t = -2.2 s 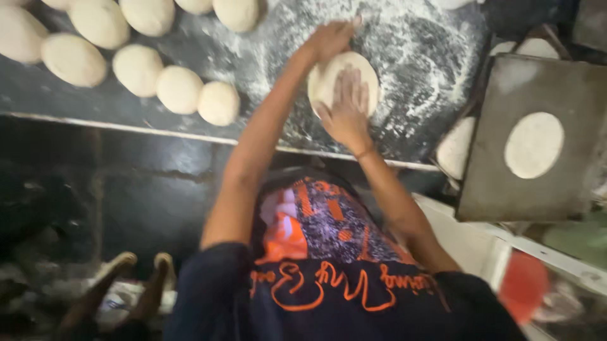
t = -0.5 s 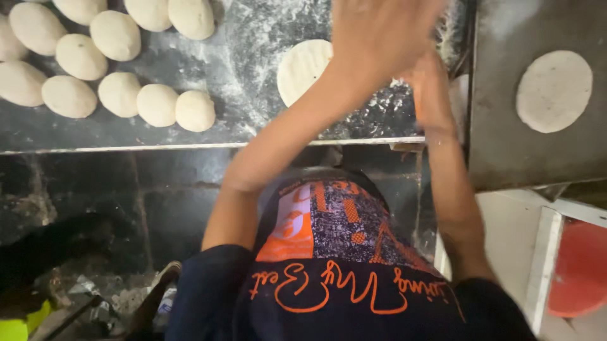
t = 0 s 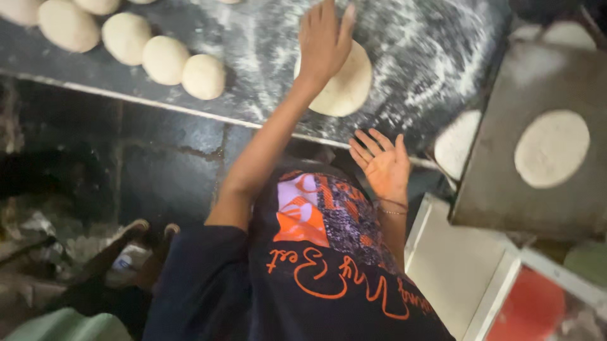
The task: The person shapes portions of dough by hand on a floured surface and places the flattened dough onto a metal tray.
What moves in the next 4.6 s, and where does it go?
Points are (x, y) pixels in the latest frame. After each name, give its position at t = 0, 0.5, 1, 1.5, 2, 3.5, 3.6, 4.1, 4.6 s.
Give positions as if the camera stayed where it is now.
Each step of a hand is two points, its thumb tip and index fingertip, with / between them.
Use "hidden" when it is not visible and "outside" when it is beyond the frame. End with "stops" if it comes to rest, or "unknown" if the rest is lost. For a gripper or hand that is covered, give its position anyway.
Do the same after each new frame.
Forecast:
flattened dough round: (337, 80) (330, 65) (327, 61) (331, 64) (324, 72) outside outside outside outside
left hand: (348, 18)/(336, 9) (300, 52)/(305, 54) (303, 63)/(306, 72) (310, 63)/(317, 68) (280, 63)/(283, 57) (406, 160)/(408, 151) (384, 154)/(387, 150) (382, 138)/(379, 131) (262, 107)/(248, 91)
right hand: (401, 136)/(370, 132) (366, 51)/(379, 33) (315, 48)/(342, 12) (329, 65)/(341, 43) (286, 101)/(297, 71) outside outside outside (323, 127)/(326, 96)

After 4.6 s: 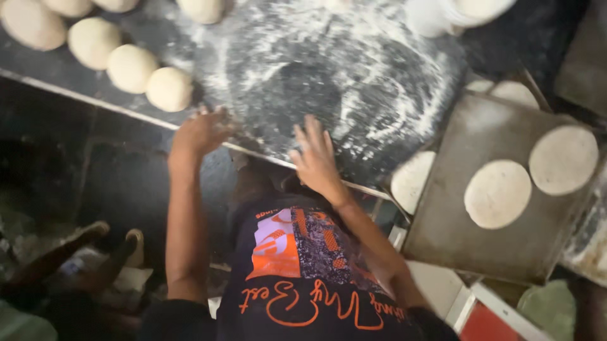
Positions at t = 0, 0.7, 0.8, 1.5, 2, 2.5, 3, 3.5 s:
portion of dough: (132, 68) (132, 68) (132, 68) (132, 68) (141, 67) (135, 36) (302, 82) (309, 83)
left hand: (234, 127)/(222, 109) (233, 158)/(231, 121) (233, 158)/(232, 122) (241, 138)/(237, 112) (148, 86)/(154, 44) (148, 54)/outside (315, 90)/(305, 47) (334, 89)/(325, 71)
right hand: (291, 154)/(297, 125) (399, 43)/(441, 62) (378, 26)/(424, 30) (257, 90)/(276, 58) (353, 98)/(357, 92) (352, 92)/(356, 89) (350, 104)/(357, 98) (359, 91)/(357, 86)

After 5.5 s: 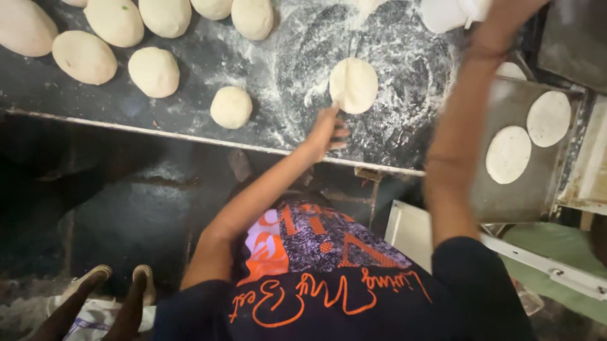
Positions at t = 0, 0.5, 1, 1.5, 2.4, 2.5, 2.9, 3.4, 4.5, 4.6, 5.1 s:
left hand: (336, 104)/(342, 114) (341, 109)/(353, 124) (306, 102)/(312, 111) (331, 112)/(350, 129) (314, 115)/(351, 128) (314, 115)/(350, 129) (310, 119)/(335, 130) (338, 114)/(352, 119) (324, 119)/(342, 131) (323, 118)/(343, 127) (320, 115)/(345, 126)
right hand: outside outside (465, 25)/(502, 6) (429, 5)/outside (332, 40)/(361, 17) (316, 63)/(341, 42) (366, 42)/(379, 8) unknown

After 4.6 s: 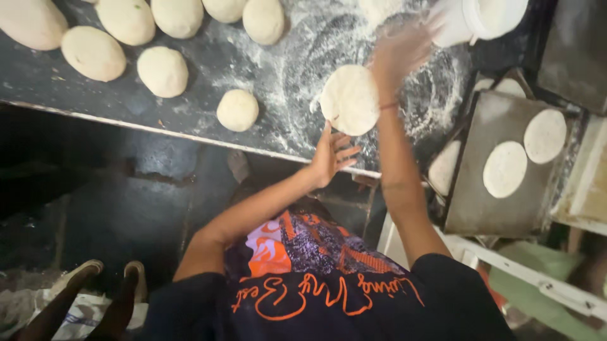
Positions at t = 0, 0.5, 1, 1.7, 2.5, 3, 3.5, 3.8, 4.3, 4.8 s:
portion of dough: (351, 99) (349, 99) (349, 99) (348, 103) (340, 109) (437, 147) (495, 226) (477, 217) (469, 205) (469, 205)
left hand: (326, 124)/(345, 134) (323, 121)/(346, 132) (339, 121)/(352, 136) (381, 67)/(367, 66) (325, 102)/(316, 89) (451, 190)/(453, 169) (384, 158)/(379, 160) (403, 158)/(397, 160) (434, 173)/(429, 168) (300, 111)/(280, 104)
right hand: (402, 12)/outside (316, 76)/(341, 48) (373, 47)/(388, 28) (383, 140)/(372, 136) (379, 140)/(374, 134) (433, 156)/(416, 134) (510, 243)/(498, 217) (491, 218)/(477, 206) (479, 220)/(490, 218) (336, 149)/(339, 125)

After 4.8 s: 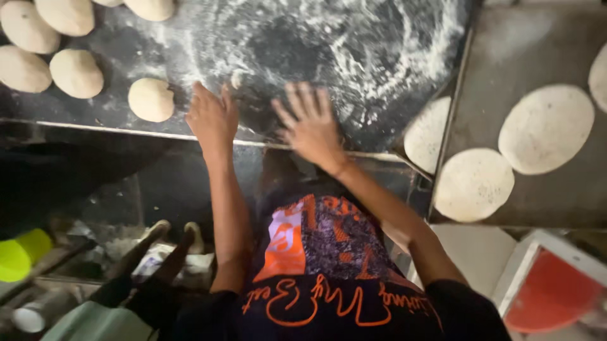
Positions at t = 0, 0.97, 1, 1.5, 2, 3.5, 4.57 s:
portion of dough: (152, 99) (152, 99) (152, 99) (149, 95) (179, 80) (296, 41) (286, 35)
left hand: (226, 85)/(203, 81) (231, 115)/(220, 100) (230, 116)/(221, 99) (178, 103)/(169, 89) (200, 93)/(186, 60) (308, 24)/(300, 7) (312, 25)/outside
right hand: (279, 124)/(279, 94) outside (300, 18)/outside (322, 3)/outside (344, 65)/(340, 64) (327, 66)/(330, 69) outside

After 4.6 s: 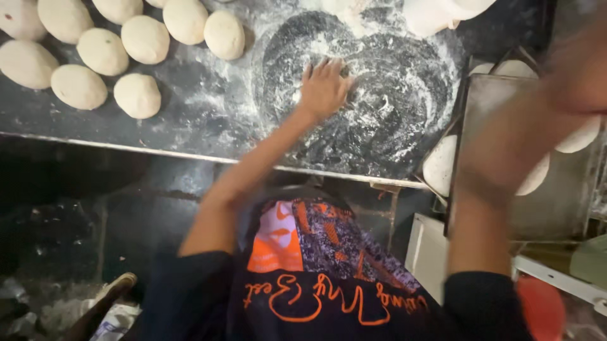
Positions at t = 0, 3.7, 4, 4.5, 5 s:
portion of dough: (327, 85) (333, 105) (335, 108) (336, 112) (333, 113)
left hand: (347, 80)/(339, 58) (293, 115)/(304, 119) (308, 131)/(316, 140) (306, 134)/(323, 149) (303, 131)/(331, 148)
right hand: (576, 23)/(586, 13) (407, 14)/outside (338, 76)/(357, 44) (344, 64)/(365, 40) (315, 64)/(337, 44)

